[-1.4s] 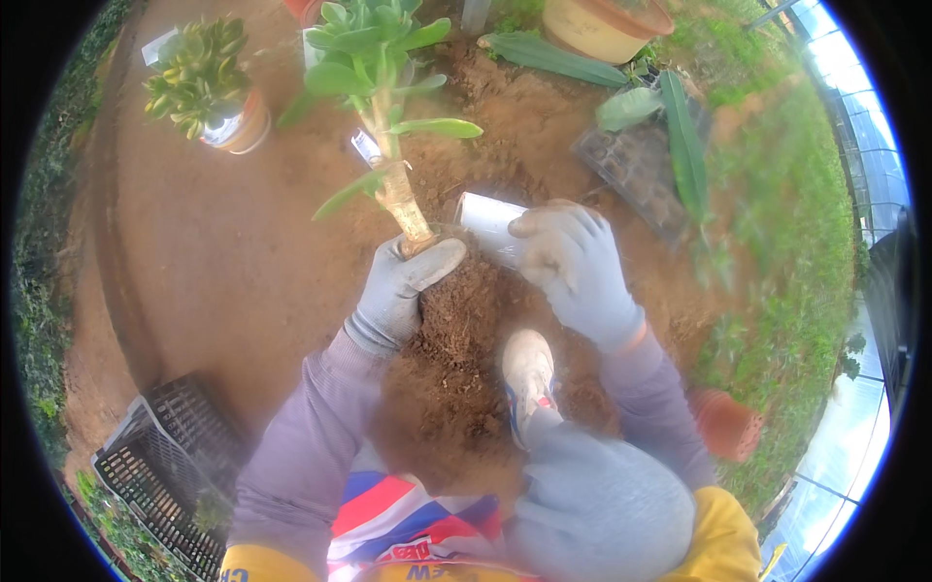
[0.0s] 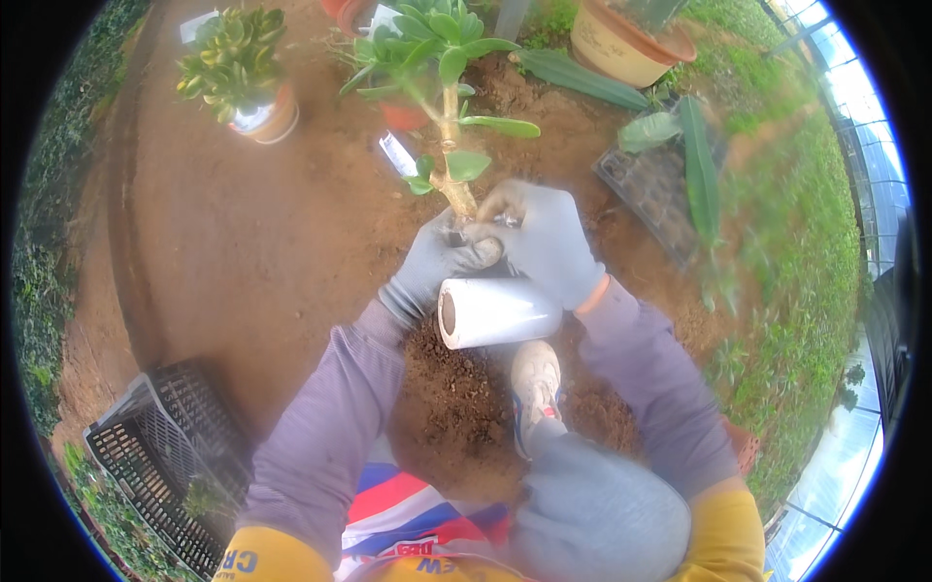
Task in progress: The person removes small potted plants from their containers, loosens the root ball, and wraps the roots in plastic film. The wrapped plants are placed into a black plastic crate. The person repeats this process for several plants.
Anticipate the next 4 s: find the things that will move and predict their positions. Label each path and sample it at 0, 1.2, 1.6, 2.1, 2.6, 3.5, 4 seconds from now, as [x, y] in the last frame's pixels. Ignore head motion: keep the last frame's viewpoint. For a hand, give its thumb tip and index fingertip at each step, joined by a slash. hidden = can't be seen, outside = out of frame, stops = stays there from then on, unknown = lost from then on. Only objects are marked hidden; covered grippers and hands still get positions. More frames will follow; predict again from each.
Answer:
green jade plant with thick stem: [449, 134] [371, 111] [394, 114] [403, 110] [403, 121] [434, 100] [451, 91]
roll of plastic film: [498, 311] [477, 322] [525, 137] [514, 184] [509, 209] [499, 260] [521, 193]
left hand: [493, 239]/[496, 218] [449, 177]/[449, 170] [457, 193]/[449, 187] [486, 240]/[484, 179] [472, 197]/[465, 175] [475, 218]/[463, 169] [509, 201]/[471, 172]
right hand: [491, 222]/[492, 207] [491, 337]/[490, 263] [500, 221]/[487, 195] [532, 225]/[520, 186] [480, 256]/[477, 235] [503, 277]/[518, 195] [528, 229]/[536, 190]

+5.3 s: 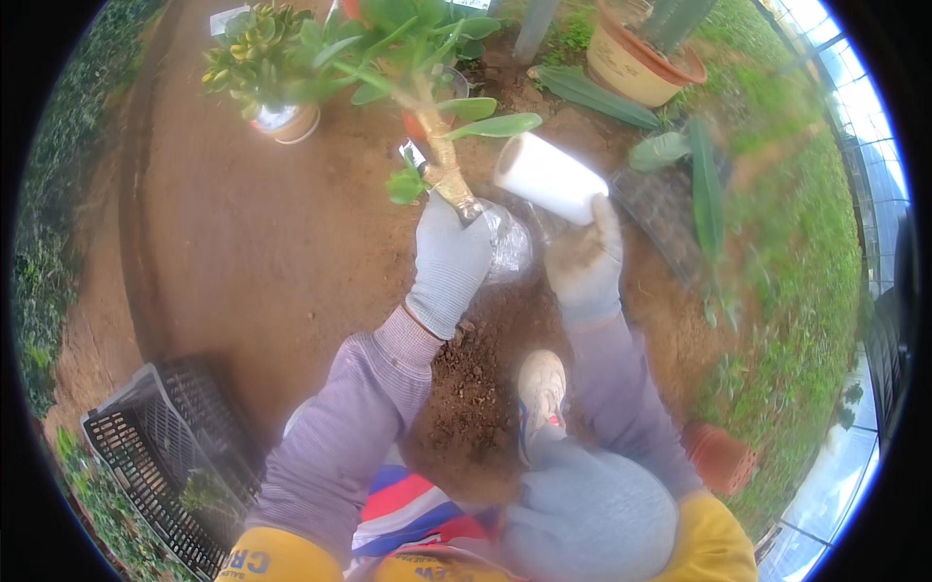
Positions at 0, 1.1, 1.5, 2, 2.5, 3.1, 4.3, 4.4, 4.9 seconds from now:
green jade plant with thick stem: [433, 128] [449, 153] [284, 210] [186, 261] [152, 285] [141, 467] [169, 406] [173, 414] [185, 422]
roll of plastic film: [552, 179] [557, 287] [557, 310] [541, 317] stops
white printed paper label: [412, 157] [412, 157] [412, 157] [392, 167] [221, 329] [129, 475] hidden hidden hidden
left hand: [491, 214]/[477, 194] [509, 234]/[507, 218] [374, 308]/[377, 267] [304, 315]/[282, 277] [269, 287]/[254, 246] [171, 433]/[151, 443] [199, 384]/[189, 396] [200, 385]/[192, 398] [212, 394]/[208, 407]
right hand: [595, 201]/[568, 179] [520, 273]/[525, 263] [552, 308]/[559, 278] [423, 208]/[419, 186] [397, 307]/[353, 256] [396, 363]/[366, 338] [495, 341]/[473, 326] [495, 339]/[473, 326] [488, 342]/[470, 329]

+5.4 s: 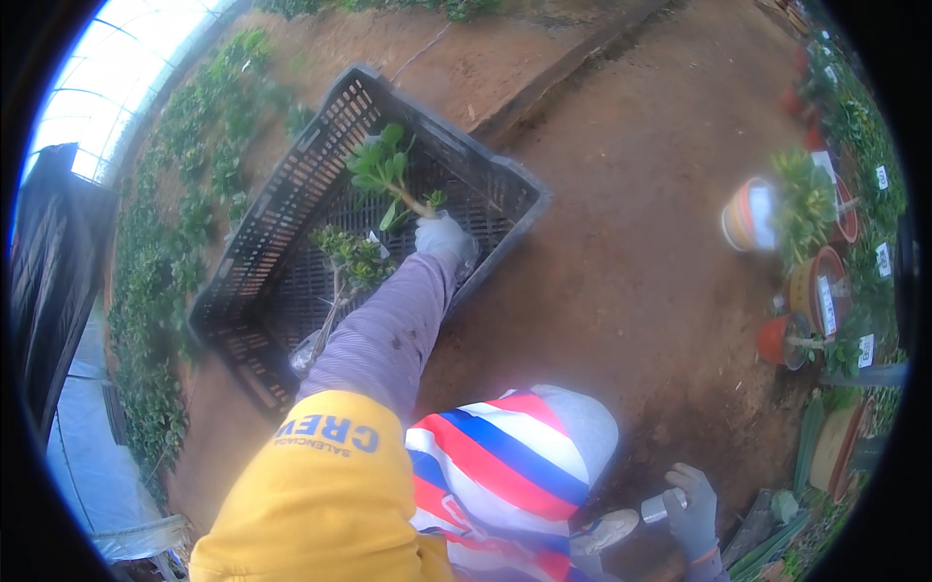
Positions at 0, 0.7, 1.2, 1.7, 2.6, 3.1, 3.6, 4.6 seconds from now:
green jade plant with thick stem: [408, 196] [416, 180] stops
small potted jade plant tagged 168: [813, 346] [813, 346] [813, 346] [795, 348] [783, 364] [799, 387] [822, 360] [822, 360]
white printed paper label: [763, 214] [763, 214] [763, 214] [763, 214] [763, 214] [763, 214] [753, 205] [704, 356]
left hand: [446, 219]/[434, 225] [675, 291]/[685, 257] [706, 416]/[711, 393] [734, 374]/[731, 347] [676, 439]/[679, 428] [725, 321]/[715, 303] [728, 226]/[721, 218] [664, 336]/[661, 321]
right hand: [667, 497]/[672, 479] [652, 480]/[658, 466] [768, 362]/[768, 365] [753, 363]/[759, 359] [745, 389]/[747, 383] [756, 383]/[749, 378] [759, 398]/[754, 389] [678, 355]/[668, 359]

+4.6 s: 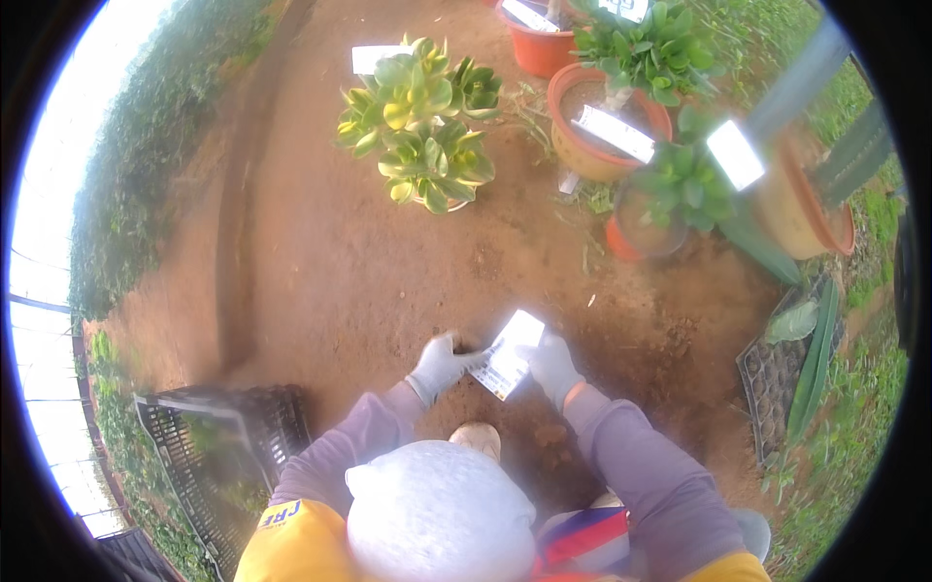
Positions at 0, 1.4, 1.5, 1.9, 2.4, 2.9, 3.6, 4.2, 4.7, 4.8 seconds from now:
white printed paper label: [508, 354] [509, 404] stops
variegated yellow-green jade plant: [419, 125] [413, 174] [410, 173] [456, 253] [468, 248] [447, 232] [460, 248] [471, 253] [494, 243] [501, 241]
orange striped pot: [440, 189] hidden hidden [555, 280] [548, 294] [537, 301] [609, 306] [643, 324] [751, 284] [760, 276]
left hand: [478, 348]/[467, 334] [447, 210]/[435, 202] [446, 217]/[434, 207] [526, 276]/[499, 229] [517, 277]/[507, 248] [501, 271]/[505, 264] [542, 292]/[552, 274] [535, 272]/[550, 268] [522, 279]/[530, 273] [525, 279]/[533, 274]
right hand: [507, 350]/[512, 350] [482, 191]/[468, 186] [486, 195]/[474, 189] [522, 317]/[582, 293] [609, 286]/[607, 291] [590, 296]/[561, 286] [649, 328]/[659, 272] [684, 331]/[668, 306] [779, 279]/[778, 258] [789, 270]/[786, 253]

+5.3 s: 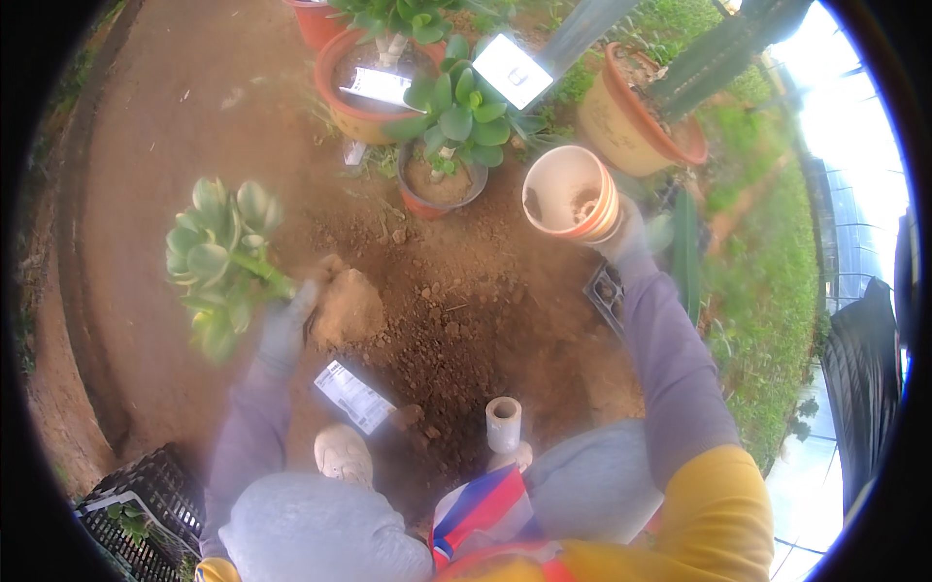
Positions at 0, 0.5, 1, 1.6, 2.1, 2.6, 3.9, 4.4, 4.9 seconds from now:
variegated yellow-green jade plant: [237, 263] [239, 261] [241, 260] [257, 268] [333, 268] [392, 244] [360, 258] [360, 256] [352, 244]
orange striped pot: [574, 196] [569, 237] [599, 218] stops
left hand: [316, 283]/[324, 268] [312, 284]/[321, 274] [322, 295]/[325, 292] [350, 320]/[340, 328] [398, 325]/[396, 304] [440, 302]/[434, 287] [426, 311]/[407, 288] [424, 304]/[412, 289] [422, 300]/[412, 287]
right hand: [617, 190]/[599, 182] [594, 221]/[600, 198] [629, 204]/[639, 197] [384, 389]/[345, 319] [449, 340]/[408, 316] [472, 287]/[454, 281] [458, 324]/[456, 304] [446, 372]/[455, 290] [475, 364]/[472, 310]

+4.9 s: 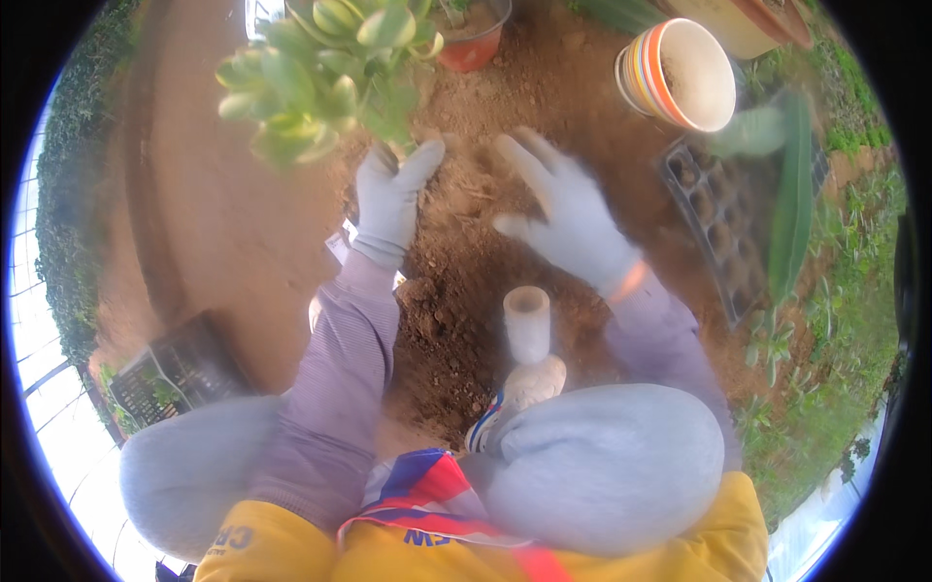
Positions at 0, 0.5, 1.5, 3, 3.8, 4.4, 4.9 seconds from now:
roll of plastic film: [527, 324] [525, 323] [494, 237] [171, 109] [187, 98] [182, 75] [261, 15]
variegated yellow-green jade plant: [349, 90] [346, 87] [360, 113] [154, 82] [143, 83] stops
left hand: [432, 148]/[426, 136] [429, 141]/[423, 131] [464, 162]/[450, 146] [244, 91]/[240, 82] [221, 105]/[221, 103] [218, 119]/[227, 104] [216, 112]/[215, 96]
right hand: [493, 231]/[497, 165] [531, 300]/[523, 293] [492, 136]/[497, 130] [195, 104]/[211, 64] [199, 123]/[211, 76] [186, 119]/[211, 49] [267, 65]/[263, 48]

